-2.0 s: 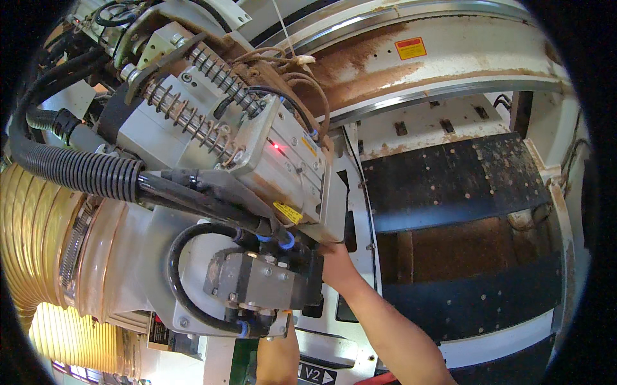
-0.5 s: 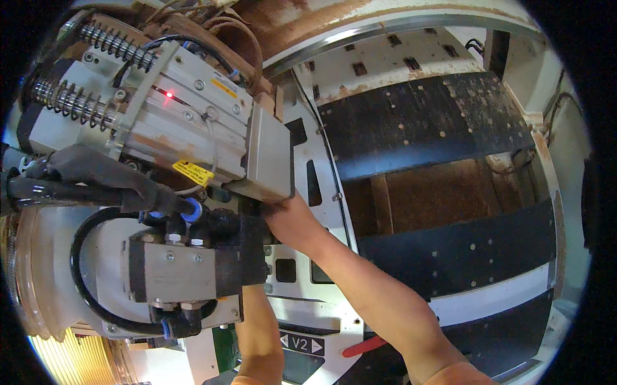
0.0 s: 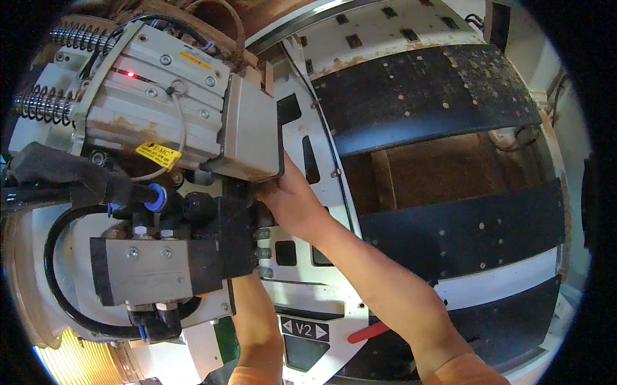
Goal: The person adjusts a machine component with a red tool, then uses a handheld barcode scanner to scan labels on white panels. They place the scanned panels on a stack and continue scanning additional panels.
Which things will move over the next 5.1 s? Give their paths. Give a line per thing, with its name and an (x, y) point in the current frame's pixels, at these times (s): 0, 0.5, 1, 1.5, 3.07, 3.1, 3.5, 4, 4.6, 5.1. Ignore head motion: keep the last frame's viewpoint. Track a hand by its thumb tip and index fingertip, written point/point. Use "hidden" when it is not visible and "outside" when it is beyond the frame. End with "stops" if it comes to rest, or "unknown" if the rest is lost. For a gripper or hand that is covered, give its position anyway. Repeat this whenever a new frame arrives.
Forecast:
black metal wrench: hidden hidden hidden (406, 384) (331, 171) (323, 172) (291, 162) (291, 154) (295, 138) (290, 151)
left hand: (240, 183)/(236, 179) (237, 187)/(234, 182) (233, 185)/(231, 183) (309, 308)/(305, 295) (232, 173)/(233, 156) (231, 172)/(232, 157) (225, 190)/(228, 171) (204, 152)/(214, 147) (211, 153)/(221, 140) (251, 174)/(247, 164)
right hand: (255, 181)/(243, 146) (258, 197)/(250, 144) (251, 184)/(234, 159) (346, 264)/(339, 214) (374, 183)/(381, 181) (364, 179)/(372, 184) (302, 152)/(305, 162) (296, 140)/(297, 145) (293, 115)/(302, 131) (315, 154)/(315, 150)

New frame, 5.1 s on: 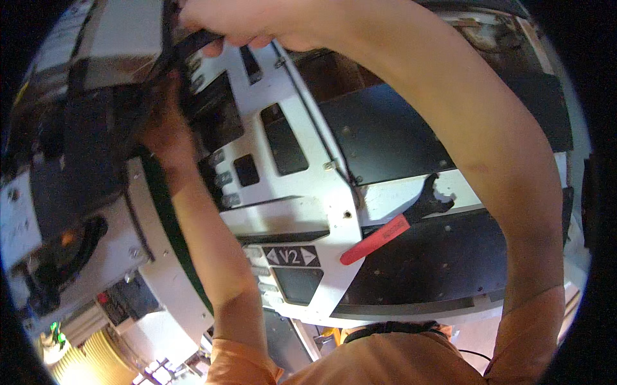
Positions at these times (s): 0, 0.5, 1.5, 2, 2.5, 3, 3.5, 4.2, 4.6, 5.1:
red-handled wrench: (400, 225) (404, 232) (157, 165) (161, 165) (163, 156) (188, 162) (156, 164) hidden hidden hidden
black metal wrench: (193, 43) (176, 43) (157, 44) (167, 37) (191, 24) (178, 23) (171, 30) (192, 19) hidden hidden
left hand: (183, 100)/(177, 91) (384, 257)/(377, 241) (169, 192)/(163, 197) (174, 191)/(169, 195) (180, 169)/(175, 182) (199, 179)/(197, 186) (168, 183)/(161, 189) (156, 162)/(146, 168) (144, 146)/(140, 128) (247, 129)/(248, 125)
right hand: (231, 39)/(233, 37) outside outside outside outside/(218, 12) outside/(201, 5) outside/(177, 1) (212, 31)/(217, 13) (243, 13)/(249, 0) outside

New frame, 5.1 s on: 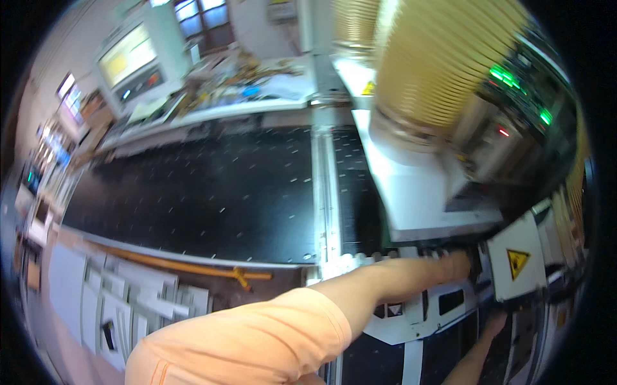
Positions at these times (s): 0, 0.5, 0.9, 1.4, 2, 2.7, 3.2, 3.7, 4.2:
handheld barcode scanner: (108, 335) (108, 335) (108, 335) (108, 335) (112, 335) (120, 364) (112, 334) (119, 263) (139, 227)
narrow white labelled panel: (116, 325) (116, 325) (116, 325) (116, 325) (116, 325) (116, 325) (113, 325) (122, 230) (144, 195)
left hand: (457, 279)/(456, 277) (295, 300)/(298, 288) (185, 250)/(184, 251) (152, 312)/(154, 322) (112, 347)/(107, 347) (125, 367)/(128, 371) (115, 338)/(120, 342) (118, 275)/(116, 272) (134, 241)/(133, 236)
right hand: (495, 311)/(498, 308) (301, 314)/(308, 303) (218, 190)/(224, 189) (208, 124)/(214, 123) (251, 283)/(256, 287) (142, 288)/(143, 283) (110, 285)/(114, 283) (142, 208)/(149, 206) (173, 182)/(180, 182)

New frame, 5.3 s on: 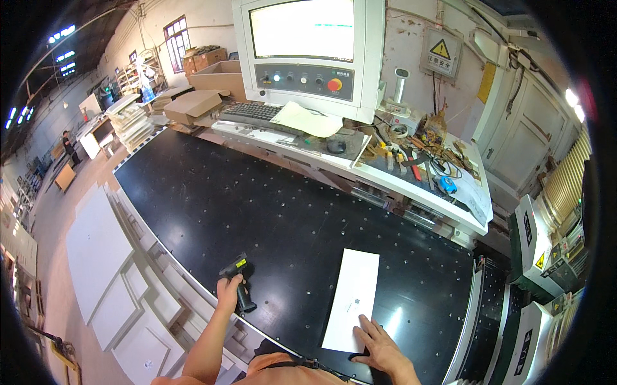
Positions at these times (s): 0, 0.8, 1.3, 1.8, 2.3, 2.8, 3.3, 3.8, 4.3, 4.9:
handheld barcode scanner: (238, 279) (234, 276) (232, 275) (217, 330) (160, 362) outside outside (138, 384) outside outside
narrow white labelled panel: (352, 300) (440, 260) (474, 251) (469, 250) (464, 255) hidden hidden hidden hidden hidden
white labelled panel: (143, 356) (143, 356) (143, 356) (143, 356) (143, 356) (143, 356) (152, 369) (181, 376) (211, 360) (248, 365)
left hand: (240, 275)/(243, 280) (230, 270)/(234, 275) (228, 269)/(230, 274) (215, 331)/(214, 329) (168, 362)/(167, 359) (144, 382)/outside outside outside outside outside
right hand: (353, 357)/(357, 329) (397, 277)/(419, 271) (448, 253)/(459, 257) (449, 256)/(454, 257) (392, 277)/(400, 271) (175, 352)/(167, 339) (173, 361)/(168, 343) (202, 364)/(212, 359) (256, 373)/(263, 363) (296, 378)/(301, 365)

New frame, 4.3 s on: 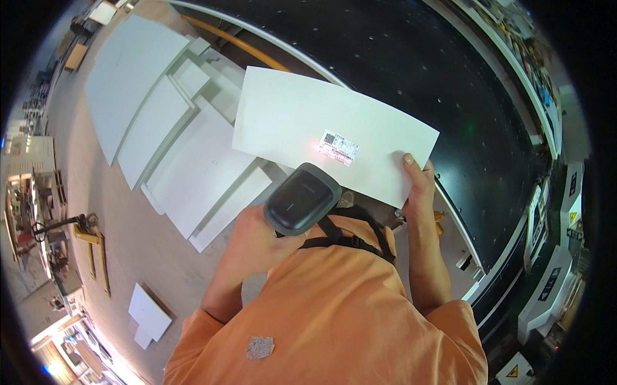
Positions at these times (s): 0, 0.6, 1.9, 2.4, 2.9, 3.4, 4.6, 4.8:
handheld barcode scanner: (301, 200) (365, 208) (411, 88) (398, 59) (406, 58) (397, 56) (405, 67) (411, 69)
white labelled panel: (333, 135) (386, 143) (415, 110) (409, 90) (403, 84) (398, 87) (399, 101) (406, 104)
yellow air blow gun: hidden hidden (431, 219) (436, 241) (452, 242) (440, 217) (437, 194) (437, 194)
left hand: (303, 228)/(299, 217) (370, 236)/(363, 222) (418, 90)/(414, 96) (409, 60)/(403, 66) (415, 60)/(404, 68) (406, 57)/(399, 62) (415, 68)/(404, 74) (420, 73)/(409, 79)
right hand: (406, 153)/(398, 147) (446, 170)/(433, 162) (388, 215)/(387, 215) (442, 239)/(430, 234) (455, 241)/(442, 245) (440, 223)/(422, 230) (452, 217)/(456, 211) unknown

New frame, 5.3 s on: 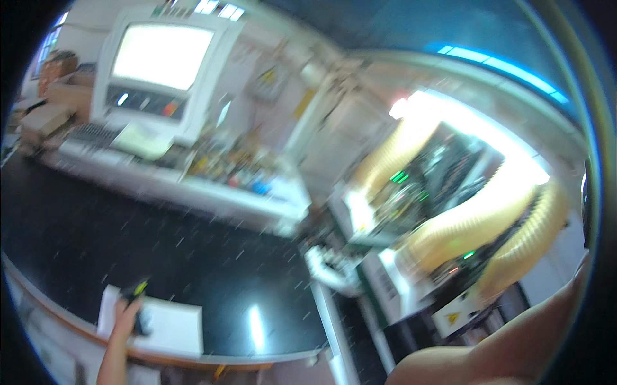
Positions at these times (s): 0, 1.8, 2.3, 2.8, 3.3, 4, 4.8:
handheld barcode scanner: (136, 302) (117, 302) (98, 299) (132, 353) (157, 380) outside (154, 369)
white labelled panel: (152, 322) (133, 325) (136, 328) (124, 330) (167, 353) (181, 364) (155, 346)
left hand: (140, 301)/(139, 299) (120, 302)/(124, 299) (99, 299)/(109, 302) (139, 359)/(144, 359) outside/(168, 383) outside (163, 378)/(161, 368)

